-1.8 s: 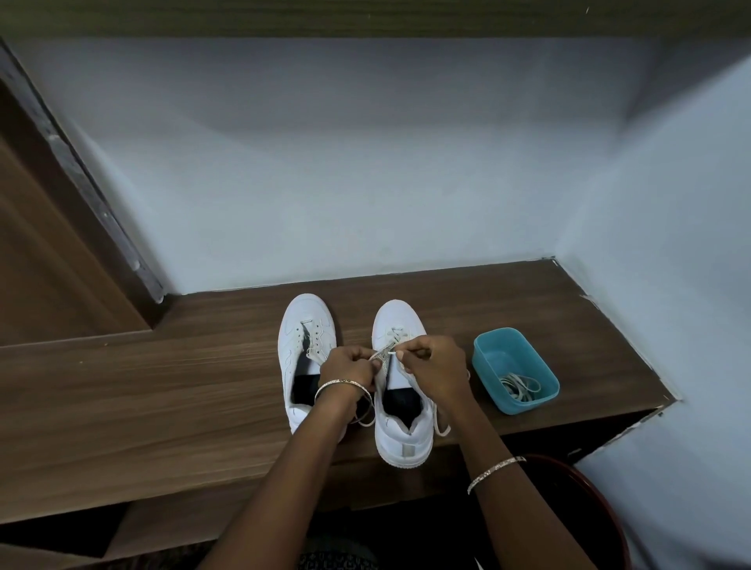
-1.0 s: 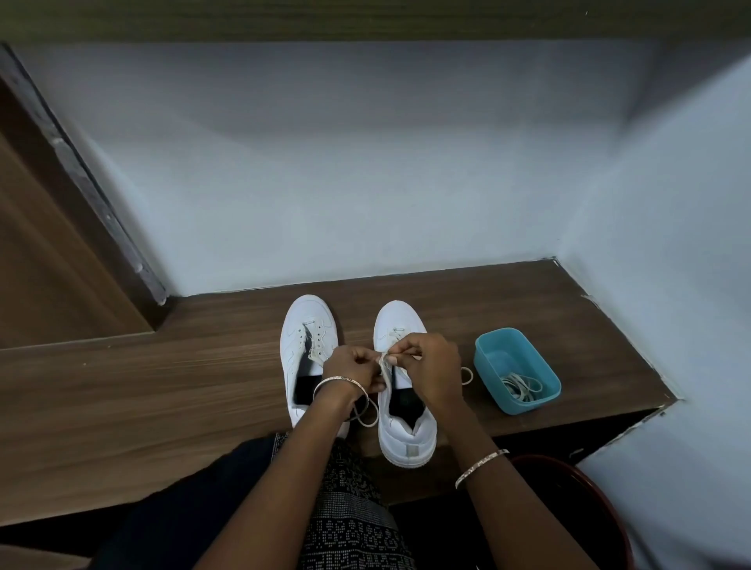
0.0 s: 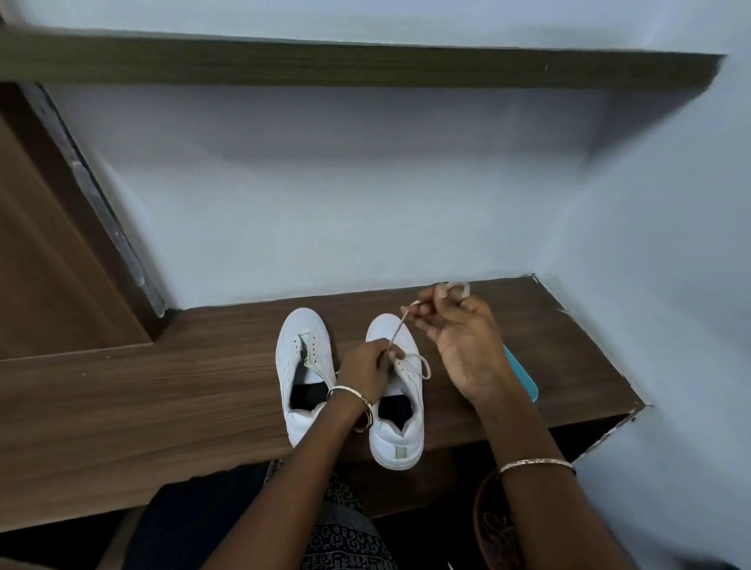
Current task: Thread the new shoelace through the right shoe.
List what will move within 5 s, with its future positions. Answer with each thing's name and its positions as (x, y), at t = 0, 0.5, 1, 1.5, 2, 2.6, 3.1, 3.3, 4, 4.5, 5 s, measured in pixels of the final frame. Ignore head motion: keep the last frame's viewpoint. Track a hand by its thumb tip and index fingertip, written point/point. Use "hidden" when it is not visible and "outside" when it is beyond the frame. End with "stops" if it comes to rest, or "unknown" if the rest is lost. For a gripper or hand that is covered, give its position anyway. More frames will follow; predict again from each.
cream flat shoelace: (402, 322) (405, 310) (398, 343) (400, 405) (387, 355) (392, 370) (388, 357) (388, 357) (390, 363) (392, 367) (400, 366)
left hand: (390, 351)/(400, 358) (390, 263)/(417, 269) (360, 336)/(387, 307) (365, 341)/(359, 362) (365, 243)/(386, 274) (402, 274)/(413, 279) (390, 262)/(398, 268) (361, 265)/(373, 268) (406, 321)/(400, 342) (385, 339)/(385, 343) (391, 355)/(391, 360)
right hand: (433, 289)/(423, 302) (411, 363)/(409, 341) (401, 342)/(392, 343) (448, 418)/(399, 401) (403, 368)/(404, 361) (389, 303)/(367, 318) (393, 302)/(388, 307) (410, 302)/(407, 321) (399, 340)/(398, 338) (398, 369)/(409, 353) (412, 364)/(407, 372)

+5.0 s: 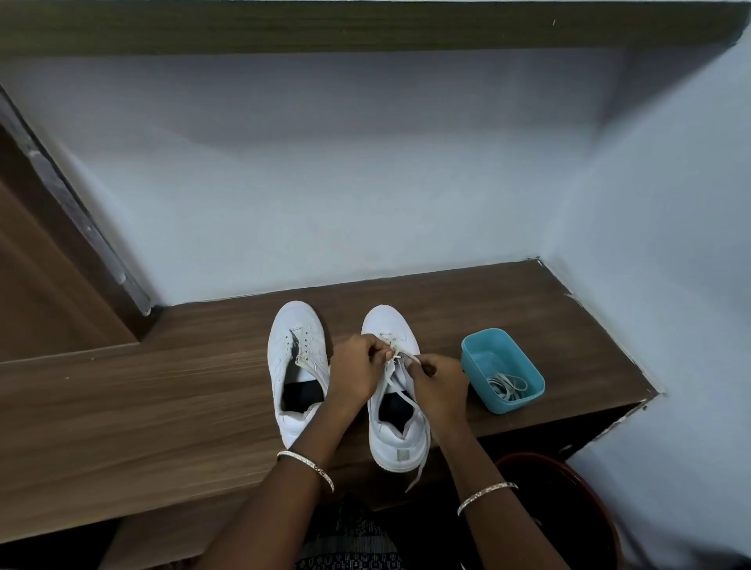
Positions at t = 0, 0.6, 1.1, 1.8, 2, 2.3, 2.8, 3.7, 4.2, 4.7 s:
cream flat shoelace: (397, 362) (404, 370) (401, 371) (435, 347) (452, 342) (415, 374) (421, 374) (399, 375) (396, 394) (393, 376)
white sneaker: (394, 389) (399, 389) (396, 389) (402, 400) (403, 412) (400, 414) (400, 414) (400, 411) (397, 396) (397, 398)
left hand: (387, 351)/(387, 356) (393, 348)/(393, 351) (396, 351)/(397, 352) (416, 345)/(417, 356) (431, 341)/(442, 353) (439, 320)/(438, 316) (384, 369)/(387, 388) (392, 389)/(385, 398) (354, 377)/(358, 374) (345, 369)/(359, 365)
right hand: (410, 359)/(405, 367) (406, 364)/(400, 363) (408, 356)/(406, 358) (502, 278)/(510, 283) (512, 317)/(502, 307) (404, 366)/(393, 378) (450, 333)/(442, 331) (416, 374)/(419, 386) (416, 361)/(415, 370) (423, 363)/(423, 364)

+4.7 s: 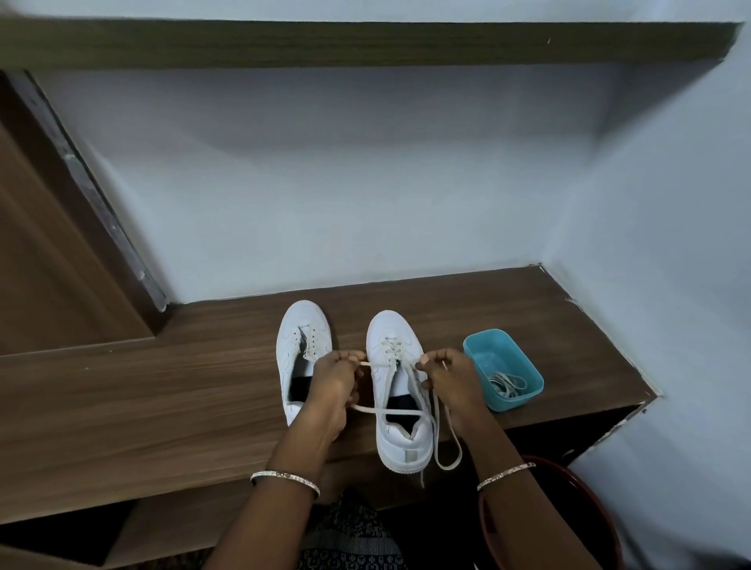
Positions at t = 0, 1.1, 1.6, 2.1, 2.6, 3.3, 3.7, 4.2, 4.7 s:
cream flat shoelace: (397, 370) (400, 369) (393, 373) (387, 373) (386, 372) (387, 371) (371, 362) (367, 378) (389, 381)
left hand: (351, 362)/(364, 359) (375, 372)/(382, 374) (375, 375)/(380, 379) (371, 375)/(380, 380) (370, 372)/(381, 381) (352, 351)/(346, 356) (330, 313)/(340, 320) (313, 363)/(291, 356) (382, 383)/(380, 367)
right hand: (426, 359)/(425, 360) (429, 370)/(419, 353) (393, 371)/(399, 369) (392, 367)/(390, 365) (391, 362)/(391, 361) (401, 370)/(402, 364) (385, 376)/(385, 352) (387, 386)/(416, 358) (390, 389)/(422, 369)

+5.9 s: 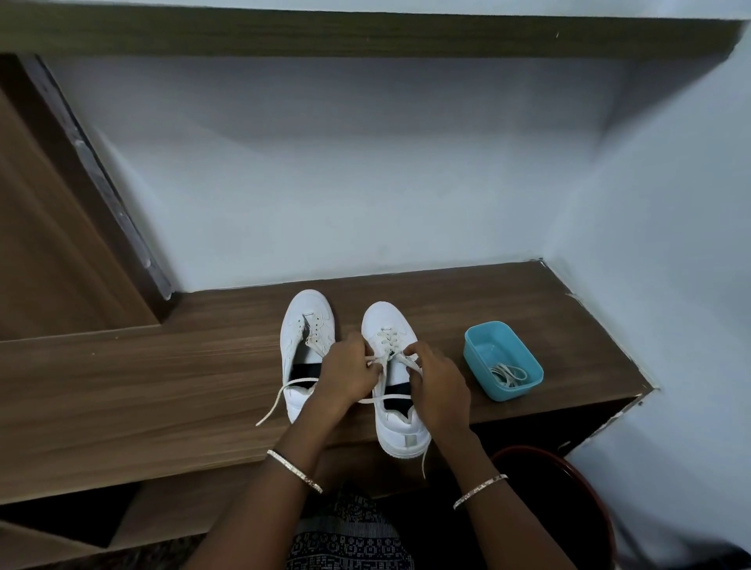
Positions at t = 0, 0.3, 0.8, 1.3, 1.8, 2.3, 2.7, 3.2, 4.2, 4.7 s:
cream flat shoelace: (391, 357) (383, 359) (382, 360) (373, 372) (372, 378) (370, 335) (379, 295) (338, 321) (383, 348) (389, 346)
left hand: (379, 364)/(367, 351) (366, 359)/(368, 367) (354, 358)/(357, 365) (347, 357)/(362, 356) (369, 353)/(362, 360) (320, 237)/(328, 263) (387, 235)/(387, 264) (339, 244)/(359, 233) (384, 339)/(386, 351) (385, 345)/(385, 345)
right hand: (420, 369)/(408, 349) (422, 372)/(408, 351) (404, 366)/(413, 352) (377, 388)/(385, 389) (384, 384)/(392, 368) (402, 371)/(405, 368) (365, 294)/(363, 297) (330, 337)/(321, 320) (391, 349)/(390, 346) (402, 362)/(406, 354)

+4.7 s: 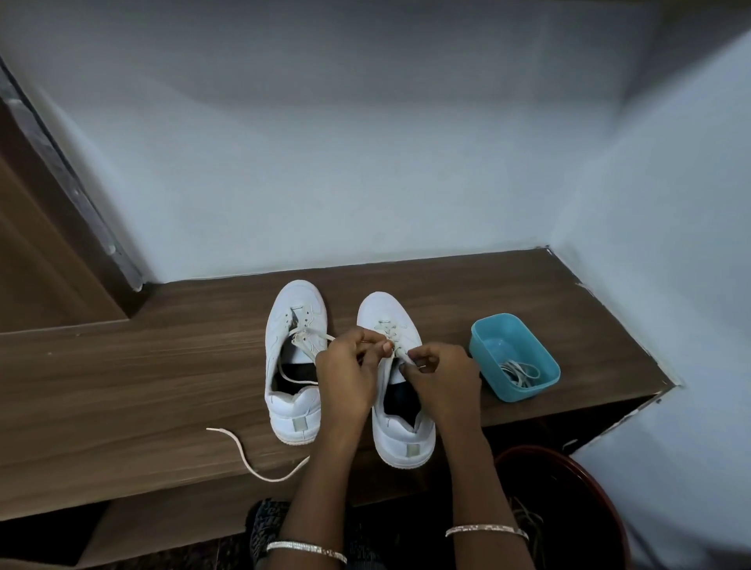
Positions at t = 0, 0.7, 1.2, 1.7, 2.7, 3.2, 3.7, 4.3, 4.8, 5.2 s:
cream flat shoelace: (388, 343) (403, 348) (401, 354) (421, 342) (425, 335) (454, 329) (423, 352) (414, 351) (406, 349) (402, 350)
white sneaker: (397, 380) (401, 378) (404, 377) (409, 378) (410, 384) (414, 380) (407, 379) stops
left hand: (384, 341)/(384, 341) (398, 346)/(399, 347) (397, 347)/(397, 351) (432, 352)/(424, 334) (409, 327)/(416, 294) (430, 336)/(427, 336) (408, 337)/(417, 326) (404, 353)/(394, 357) (393, 354)/(387, 363) (402, 347)/(387, 352)
right hand: (404, 361)/(407, 352) (417, 357)/(411, 357) (415, 345)/(406, 355) (468, 314)/(454, 319) (445, 321)/(432, 334) (524, 308)/(504, 303) (422, 342)/(419, 350) (441, 335)/(429, 351) (422, 353)/(412, 340) (417, 352)/(419, 355)

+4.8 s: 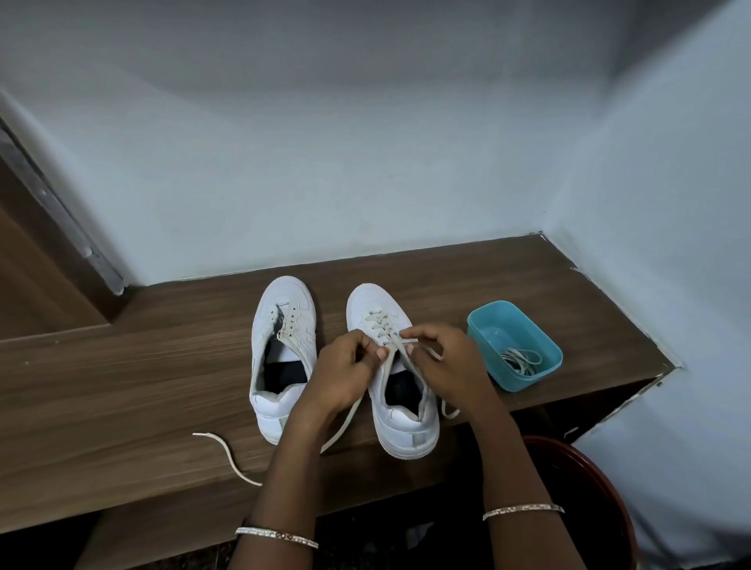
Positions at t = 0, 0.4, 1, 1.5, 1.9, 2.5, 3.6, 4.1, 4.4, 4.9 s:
left hand: (383, 347)/(377, 357) (392, 339)/(376, 345) (369, 328)/(355, 347) (376, 300)/(392, 324) (386, 307)/(403, 333) (383, 311)/(403, 330) (369, 328)/(390, 321) (399, 341)/(401, 333) (386, 335)/(399, 325) (378, 327)/(391, 321)
right hand: (413, 344)/(402, 332) (408, 343)/(410, 347) (416, 347)/(413, 352) (428, 299)/(412, 310) (427, 295)/(402, 301) (414, 325)/(406, 335) (410, 323)/(401, 318) (405, 318)/(401, 320) (409, 305)/(400, 315) (489, 277)/(428, 305)

